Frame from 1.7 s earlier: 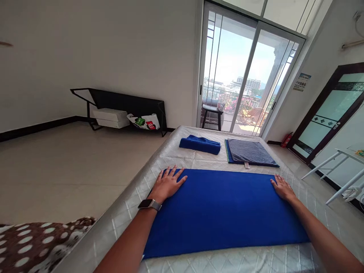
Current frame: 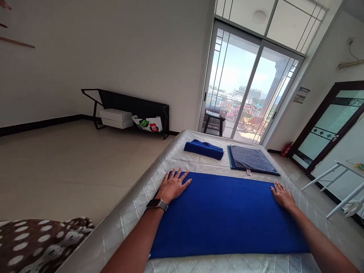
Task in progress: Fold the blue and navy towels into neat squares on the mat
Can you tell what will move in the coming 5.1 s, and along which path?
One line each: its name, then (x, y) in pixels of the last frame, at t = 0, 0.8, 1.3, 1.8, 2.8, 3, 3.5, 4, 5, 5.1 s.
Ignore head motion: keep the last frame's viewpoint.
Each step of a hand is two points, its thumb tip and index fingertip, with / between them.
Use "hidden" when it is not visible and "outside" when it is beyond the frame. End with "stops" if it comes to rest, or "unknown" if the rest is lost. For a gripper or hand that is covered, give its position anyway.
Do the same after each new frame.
right hand: (273, 187)/(274, 181) (238, 187)/(238, 178) (270, 188)/(272, 182) (269, 187)/(270, 181) (271, 188)/(273, 182) (271, 188)/(272, 182) (261, 187)/(260, 180) (228, 188)/(229, 179) (271, 186)/(272, 180) (262, 185)/(261, 177)

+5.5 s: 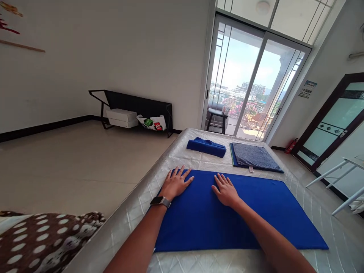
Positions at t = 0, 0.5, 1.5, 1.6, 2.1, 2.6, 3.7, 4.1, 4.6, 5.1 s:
blue towel with white tag: (236, 210) (236, 210) (236, 210) (236, 210) (236, 210) (236, 210) (236, 210) (236, 210) (236, 210) (256, 209)
left hand: (192, 177)/(191, 168) (190, 179)/(189, 169) (193, 177)/(191, 167) (192, 177)/(191, 167) (189, 178)/(189, 169) (192, 178)/(190, 168) (187, 180)/(187, 170) (190, 179)/(189, 168) (183, 183)/(187, 173) unknown
right hand: (213, 185)/(215, 175) (276, 185)/(279, 180) (218, 192)/(222, 180) (229, 192)/(234, 180) (284, 192)/(289, 187) (269, 192)/(269, 181) (295, 211)/(299, 204) (308, 218)/(308, 211) (323, 242)/(319, 238) (321, 244)/(314, 235)

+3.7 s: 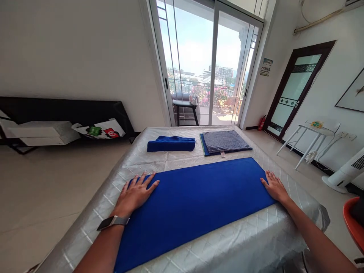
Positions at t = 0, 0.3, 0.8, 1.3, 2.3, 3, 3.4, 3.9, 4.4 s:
blue towel with white tag: (196, 202) (196, 202) (196, 202) (221, 190) (209, 191) (187, 201) (173, 205) (175, 204) (179, 199)
right hand: (261, 179)/(265, 171) (270, 180)/(271, 175) (281, 194)/(279, 192) (280, 196)/(275, 192) (265, 194)/(262, 190) (183, 222)/(174, 226) (111, 256)/(84, 267) outside unknown

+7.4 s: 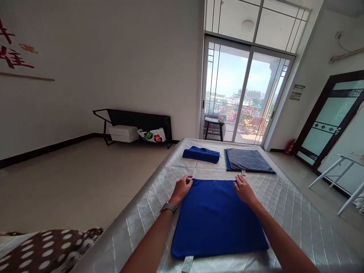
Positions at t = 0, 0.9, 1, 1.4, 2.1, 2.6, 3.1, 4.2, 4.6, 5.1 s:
left hand: (192, 180)/(194, 177) (193, 180)/(195, 176) (200, 181)/(204, 177) (235, 191)/(234, 184) (202, 187)/(197, 178) (223, 183)/(219, 175) (216, 188)/(211, 180) (203, 187)/(198, 179) (242, 196)/(235, 188) (199, 211)/(190, 198)
right hand: (235, 183)/(235, 176) (238, 187)/(239, 180) (237, 187)/(239, 180) (238, 187)/(239, 180) (237, 188)/(238, 180) (237, 188)/(238, 180) (238, 188)/(238, 180) (240, 199)/(242, 189) stops

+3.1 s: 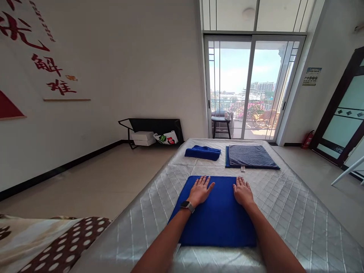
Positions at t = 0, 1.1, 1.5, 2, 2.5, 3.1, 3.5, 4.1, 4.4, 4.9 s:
left hand: (213, 184)/(209, 177) (200, 183)/(196, 176) (236, 193)/(232, 184) (193, 206)/(188, 194) (193, 207)/(188, 194) (240, 217)/(237, 202) (186, 219)/(184, 203) (189, 220)/(183, 204) (187, 221)/(180, 205) (237, 195)/(234, 186)
right hand: (234, 184)/(237, 177) (235, 195)/(239, 186) (236, 196)/(238, 186) (236, 195)/(237, 184) (237, 219)/(241, 204) (238, 220)/(240, 204) (237, 219)/(240, 203) (232, 197)/(237, 187) (235, 195)/(239, 185) (236, 196)/(238, 186)

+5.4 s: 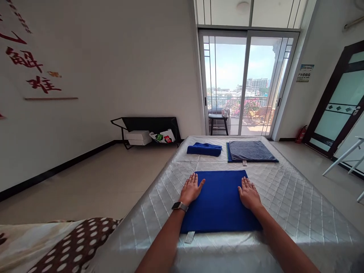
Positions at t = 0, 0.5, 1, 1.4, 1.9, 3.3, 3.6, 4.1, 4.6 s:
left hand: (203, 179)/(195, 174) (204, 181)/(196, 175) (206, 182)/(198, 175) (243, 178)/(240, 172) (203, 177)/(197, 172) (204, 177)/(197, 171) (206, 176)/(199, 170) (230, 186)/(228, 178) (204, 189)/(198, 180)
right hand: (239, 186)/(242, 178) (237, 175)/(240, 169) (236, 176)/(238, 169) (237, 180)/(237, 171) (237, 177)/(238, 170) (236, 181)/(240, 173) (236, 181)/(239, 174) (234, 183)/(237, 173) (237, 181)/(240, 174)

